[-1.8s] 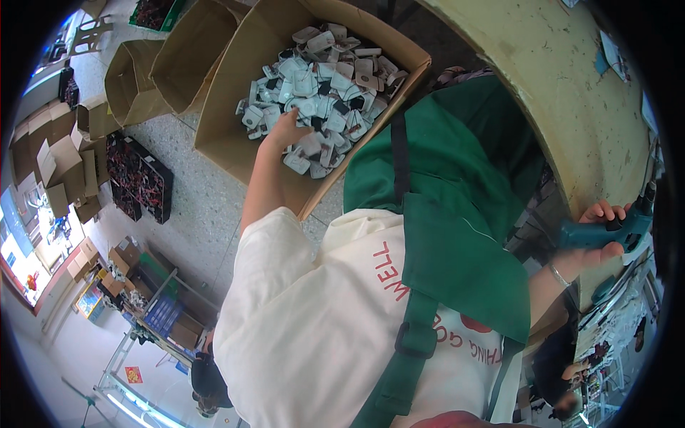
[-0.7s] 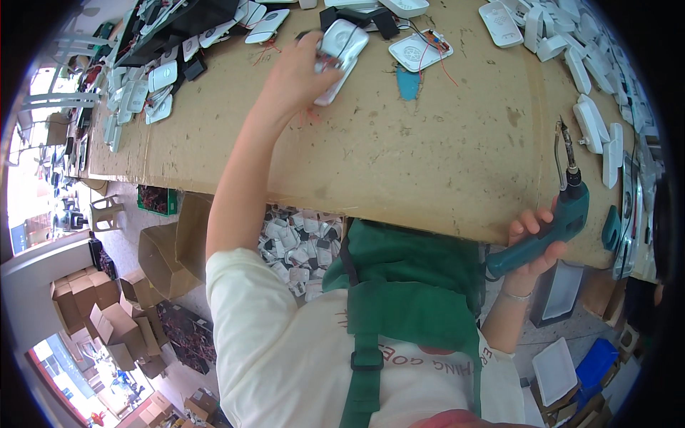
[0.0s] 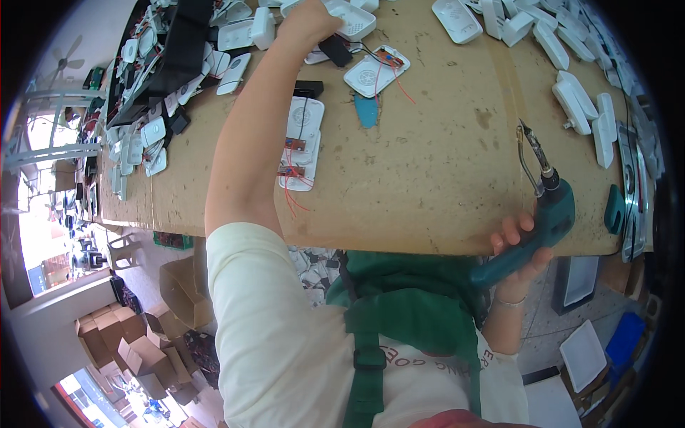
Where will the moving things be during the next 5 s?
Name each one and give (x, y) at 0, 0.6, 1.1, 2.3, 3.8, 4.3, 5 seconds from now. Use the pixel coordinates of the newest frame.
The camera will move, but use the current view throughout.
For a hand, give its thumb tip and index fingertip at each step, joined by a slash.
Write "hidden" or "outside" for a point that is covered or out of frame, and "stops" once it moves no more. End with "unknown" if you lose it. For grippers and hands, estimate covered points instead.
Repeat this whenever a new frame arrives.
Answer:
teal soldering gun: (550, 219) (556, 213) (553, 213) (559, 238) (550, 229) (522, 247) (563, 295)
white plate with wires and battery box: (303, 126) (303, 126) (299, 126) (405, 181) (430, 241) (440, 249) (454, 231)
white plastic housing shell: (351, 19) (484, 182) (486, 173) (508, 184) (483, 180) (484, 188) (490, 179)
left hand: (333, 17)/(318, 6) (473, 167)/(481, 137) (274, 145)/(300, 133) (432, 166)/(432, 146) (450, 221)/(466, 217) (463, 223)/(476, 221) (484, 201)/(488, 194)
right hand: (552, 261)/(531, 209) (555, 239)/(543, 177) (552, 235)/(545, 181) (558, 256)/(557, 205) (558, 245)/(548, 186) (543, 272)/(500, 218) (548, 320)/(547, 263)

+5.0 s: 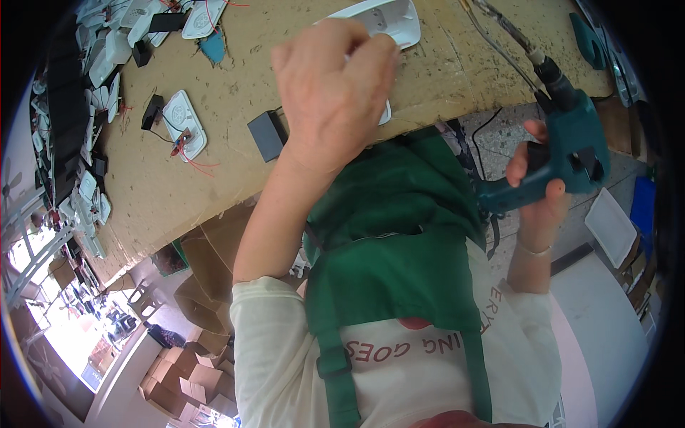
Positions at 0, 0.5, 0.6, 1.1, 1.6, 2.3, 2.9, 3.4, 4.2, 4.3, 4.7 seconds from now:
teal soldering gun: (570, 150) (544, 126) (541, 125) (537, 121) (534, 118) stops
left hand: (388, 56)/(383, 43) (359, 35)/(362, 21) stops
right hand: (563, 190)/(531, 114) (506, 169)/(512, 128) (501, 165)/(511, 132) (494, 163)/(508, 126) (494, 164)/(505, 123) (488, 167)/(503, 138) (490, 165)/(502, 142) (491, 170)/(503, 124) (489, 166)/(502, 132) (488, 166)/(501, 136) (490, 163)/(501, 137)

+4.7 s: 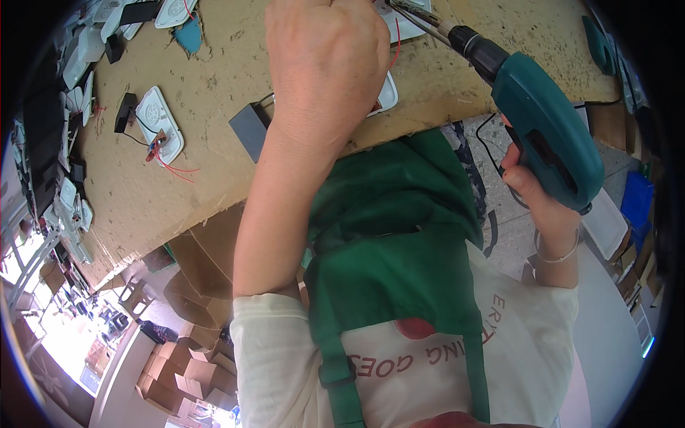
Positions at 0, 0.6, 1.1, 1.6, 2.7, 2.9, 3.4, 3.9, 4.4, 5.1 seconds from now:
teal soldering gun: (546, 128) (550, 132) (562, 143) (594, 135) (488, 30) (489, 26) (574, 143) (550, 139) (541, 128) (538, 127)
white plastic housing shell: (390, 17) (390, 17) (389, 17) (392, 16) (380, 6) (350, 6) (371, 8) (376, 9) stops
left hand: (367, 10)/(369, 5) (366, 11)/(366, 2) (367, 12)/(368, 2) (365, 10)/outside (356, 56)/(363, 35) (370, 66)/(379, 41) (346, 28)/(349, 18) (356, 18)/(358, 9) stops
right hand: (500, 169)/(512, 141) (500, 172)/(513, 145) (509, 186)/(523, 146) (576, 190)/(547, 94) (494, 46)/outside (505, 38)/outside (558, 205)/(529, 106) (506, 180)/(522, 131) (494, 172)/(511, 128) (492, 175)/(508, 140)

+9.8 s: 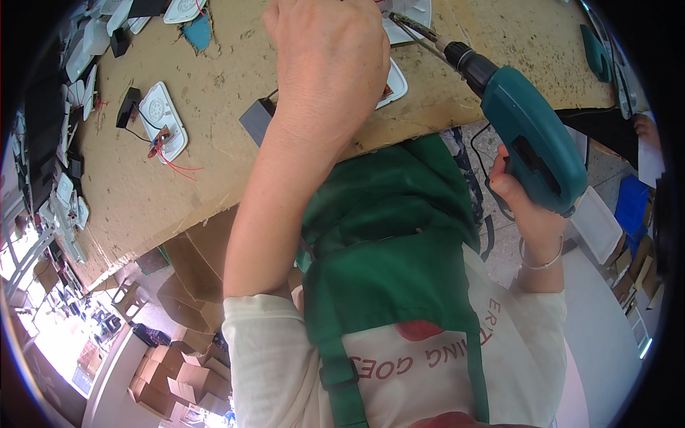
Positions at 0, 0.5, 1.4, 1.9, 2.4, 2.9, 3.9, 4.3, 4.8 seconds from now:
teal soldering gun: (533, 137) (530, 137) (532, 140) (546, 152) (573, 166) (573, 149) (562, 89) (561, 86) (546, 56)
white plate with wires and battery box: (380, 87) (380, 87) (380, 87) (380, 87) (380, 87) (112, 257) (132, 212) stops
white plastic housing shell: (390, 18) (390, 18) (389, 18) (388, 17) (384, 14) (58, 243) (115, 172) stops
white plastic housing shell: hidden hidden hidden hidden hidden hidden outside outside (380, 19)
left hand: (366, 21)/(365, 18) (367, 20)/(365, 19) (366, 21)/(364, 20) (366, 21)/(364, 21) (366, 17)/(365, 10) (62, 232)/(50, 209) unknown
right hand: (486, 177)/(504, 150) (482, 179)/(501, 150) (484, 180)/(502, 147) (496, 189)/(514, 152) (527, 204)/(552, 130) (551, 196)/(555, 121) (573, 133)/(525, 75) (574, 135)/(525, 74) (566, 95)/(502, 14)

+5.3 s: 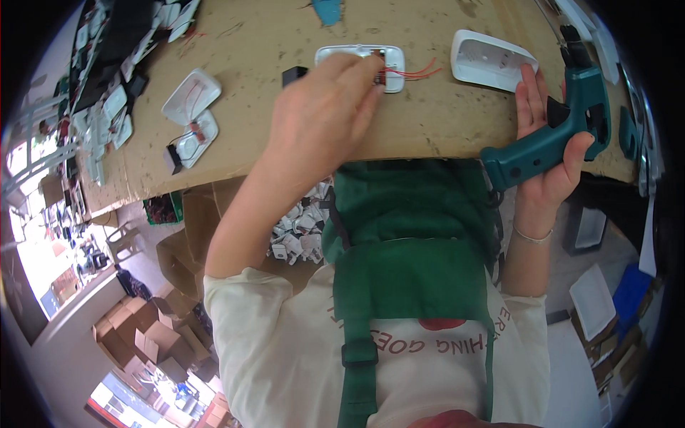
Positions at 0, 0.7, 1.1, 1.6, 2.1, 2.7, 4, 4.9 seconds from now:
teal soldering gun: (578, 120) (581, 130) (578, 125) (574, 124) (574, 120) (562, 111) (570, 193) (569, 182)
white plate with wires and battery box: (360, 68) (366, 70) (355, 73) (361, 70) (371, 73) (445, 123) (457, 115) (457, 115)
white plastic housing shell: (493, 62) (500, 65) (496, 65) (492, 64) (491, 66) (468, 59) (477, 63) (481, 66)
left hand: (376, 89)/(379, 65) (389, 66)/(390, 57) (368, 50)/(370, 37) (390, 94)/(414, 86) (397, 50)/(400, 44) (465, 96)/(486, 78) (482, 61)/(487, 55) (482, 59)/(485, 58)
right hand: (590, 141)/(556, 80) (591, 151)/(562, 89) (588, 147)/(558, 86) (586, 143)/(554, 82) (585, 141)/(555, 81) (581, 128)/(536, 66) (533, 214)/(551, 180) (529, 207)/(546, 183)

